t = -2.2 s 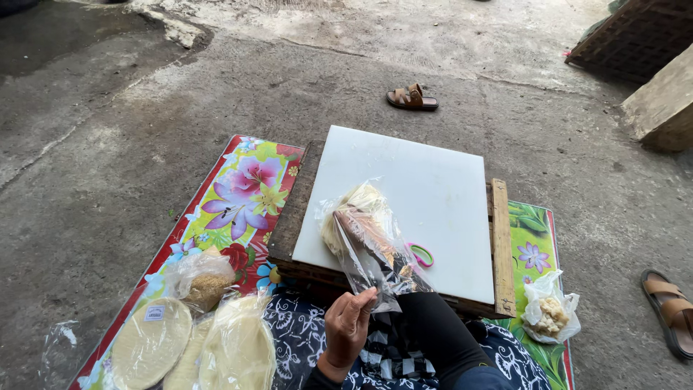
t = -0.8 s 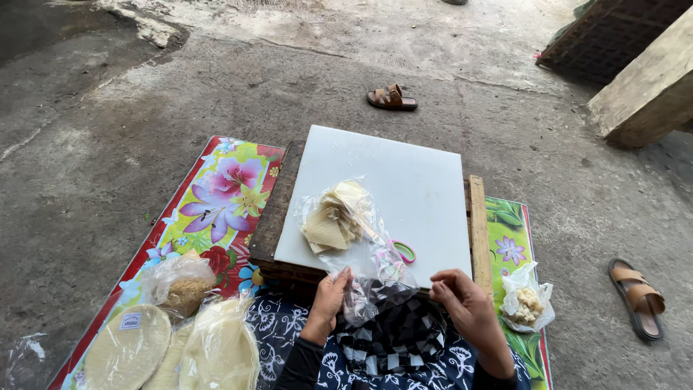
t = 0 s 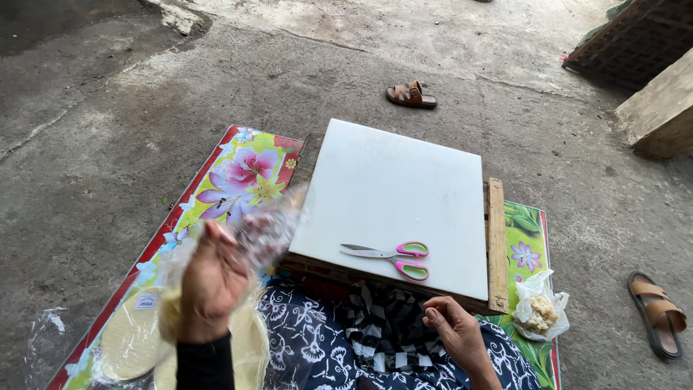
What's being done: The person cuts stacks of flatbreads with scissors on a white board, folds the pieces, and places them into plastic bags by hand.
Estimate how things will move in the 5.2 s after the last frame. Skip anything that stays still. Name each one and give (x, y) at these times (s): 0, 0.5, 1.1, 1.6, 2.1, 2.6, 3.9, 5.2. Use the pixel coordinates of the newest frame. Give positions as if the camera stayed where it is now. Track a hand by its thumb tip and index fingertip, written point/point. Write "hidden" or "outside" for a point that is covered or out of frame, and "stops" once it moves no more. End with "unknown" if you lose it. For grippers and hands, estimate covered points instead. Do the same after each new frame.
clear bag of folded flatbread pieces: (217, 265) (242, 211) (248, 228) stops
stack of round flatbreads: (245, 344) (245, 344) (245, 344) (232, 345) (307, 338) (306, 340) (293, 343) (305, 332)
clear plastic bag: (258, 344) (258, 344) (258, 344) (253, 345) (331, 339) (329, 341) (302, 342) (320, 332)
bagged round flatbreads: hidden hidden hidden hidden (240, 308) (230, 319) (201, 320) (211, 359)
left hand: (202, 216)/(210, 230) (233, 226)/(232, 228) (247, 334)/(228, 310) (226, 342)/(195, 334) (262, 340)/(243, 334) (260, 328)/(236, 322) (172, 348)/(166, 332) (335, 362)/(320, 343)
right hand: (430, 312)/(426, 307) (411, 316)/(412, 310) (371, 341)/(374, 335) (311, 330)/(312, 341) (399, 313)/(398, 323) (396, 317)/(398, 309) (323, 347)/(324, 323) (378, 333)/(374, 339)

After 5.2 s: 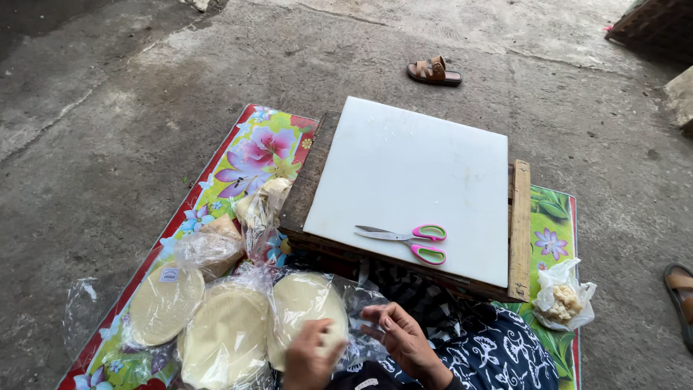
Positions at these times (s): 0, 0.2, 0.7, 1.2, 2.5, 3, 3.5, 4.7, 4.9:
stack of round flatbreads: (306, 316) (306, 323) (317, 318) (319, 319) (305, 339) (403, 335) (459, 270) (414, 210) (413, 202)
clear plastic bag: (328, 314) (324, 320) (338, 318) (339, 319) (326, 336) (283, 325) (250, 282) stops
left hand: (344, 343)/(329, 325) (372, 336)/(362, 328) (397, 358)/(390, 358) (291, 313)/(281, 304) (250, 335)/(264, 326) (219, 333)/(234, 331) (197, 319)/(182, 313) (393, 173)/(403, 182) (394, 163)/(393, 167)
right hand: (387, 317)/(383, 323) (380, 322)/(373, 324) (327, 323)/(340, 286) (327, 317)/(354, 286) (323, 321)/(323, 300) (425, 318)/(408, 298) (475, 243)/(449, 226) (450, 193)/(441, 196) (447, 183)/(440, 183)

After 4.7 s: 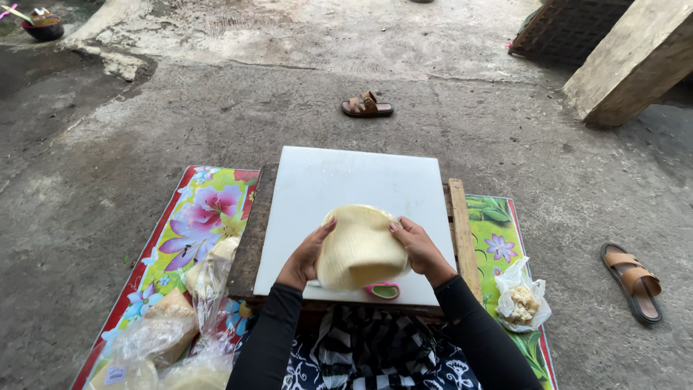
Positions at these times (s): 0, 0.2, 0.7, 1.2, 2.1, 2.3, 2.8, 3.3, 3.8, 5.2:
stack of round flatbreads: (361, 248) (360, 238) (364, 224) (361, 223) (362, 226) (362, 226) (360, 224) (360, 223) (360, 223) (370, 246)
left hand: (332, 218)/(346, 222) (334, 205)/(336, 208) (354, 225)/(349, 214) (388, 255)/(382, 243) (369, 227)/(367, 229) (374, 231)/(371, 231) (378, 240)/(376, 237) (386, 247)/(376, 237) (375, 226)/(373, 220) (364, 240)/(364, 225)
right hand: (392, 225)/(384, 229) (389, 214)/(383, 215) (401, 214)/(402, 206) (395, 249)/(393, 240) (409, 239)/(407, 233) (404, 251)/(403, 243) (389, 235)/(390, 232) (386, 230)/(387, 227) (387, 220)/(384, 211) (402, 244)/(403, 228)

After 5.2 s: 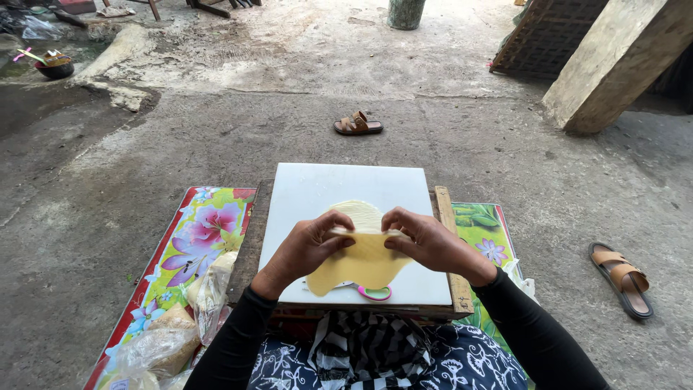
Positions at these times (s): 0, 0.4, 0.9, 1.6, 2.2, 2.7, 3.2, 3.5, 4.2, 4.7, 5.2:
stack of round flatbreads: (356, 247) (356, 259) (356, 261) (354, 260) (355, 258) (358, 242) (352, 230) (351, 233) stops
left hand: (350, 242)/(349, 228) (350, 258)/(347, 251) (352, 277)/(359, 264) (352, 284)/(353, 274) (349, 269)/(346, 256) (344, 214)/(341, 211) (339, 245)/(340, 244) (337, 256)/(340, 253) (335, 268)/(336, 263) (338, 268)/(340, 262) (334, 257)/(330, 256)
right hand: (385, 243)/(386, 229) (391, 261)/(389, 253) (392, 270)/(384, 264) (389, 282)/(389, 276) (381, 266)/(384, 252) (374, 214)/(376, 205) (369, 244)/(370, 243) (372, 255)/(371, 251) (370, 268)/(365, 257) (371, 281)/(375, 272) (373, 310)/(373, 288)

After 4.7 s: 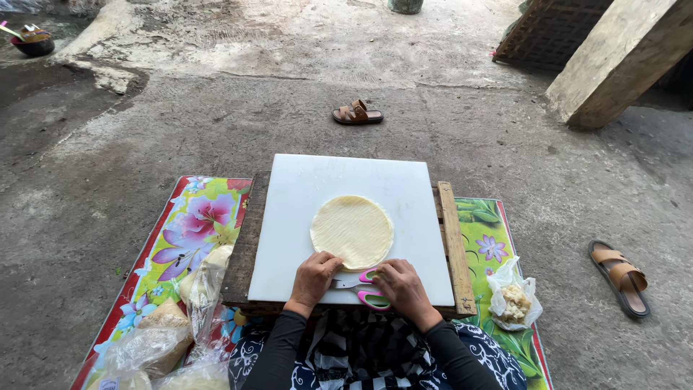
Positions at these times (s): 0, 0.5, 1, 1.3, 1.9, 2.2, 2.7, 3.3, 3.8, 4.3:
pink and green scissors: (357, 284) (359, 293) (385, 346) (419, 358) (406, 361) (395, 363) (393, 370) (377, 353) (367, 339) (367, 336)
stack of round flatbreads: (352, 232) (353, 234) (356, 236) (356, 235) (349, 259) stops
left hand: (338, 266)/(341, 260) (334, 254)/(330, 253) (335, 238)/(316, 237) (335, 229)/(320, 231) (338, 277)/(334, 270) (342, 294)/(341, 291) (347, 298)/(347, 297) stops
right hand: (373, 280)/(377, 271) (374, 310)/(375, 287) (402, 367)/(407, 343) (429, 375)/(432, 361) (398, 385)/(407, 367) (399, 387)/(396, 366) (411, 382)/(382, 380) (381, 364)/(366, 362) (362, 348)/(356, 346) (362, 344)/(355, 343)

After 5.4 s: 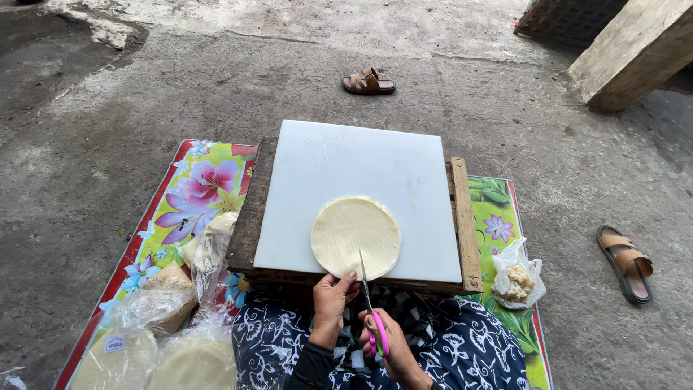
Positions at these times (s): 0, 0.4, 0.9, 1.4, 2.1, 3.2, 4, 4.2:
pink and green scissors: (370, 310) (371, 311) (370, 312) (366, 300) (364, 289) stops
right hand: (368, 314)/(359, 317) (367, 315)/(360, 321) (364, 318)/(361, 324) (362, 305)/(358, 312) (360, 293)/(360, 305) (355, 288)/(358, 297) stops

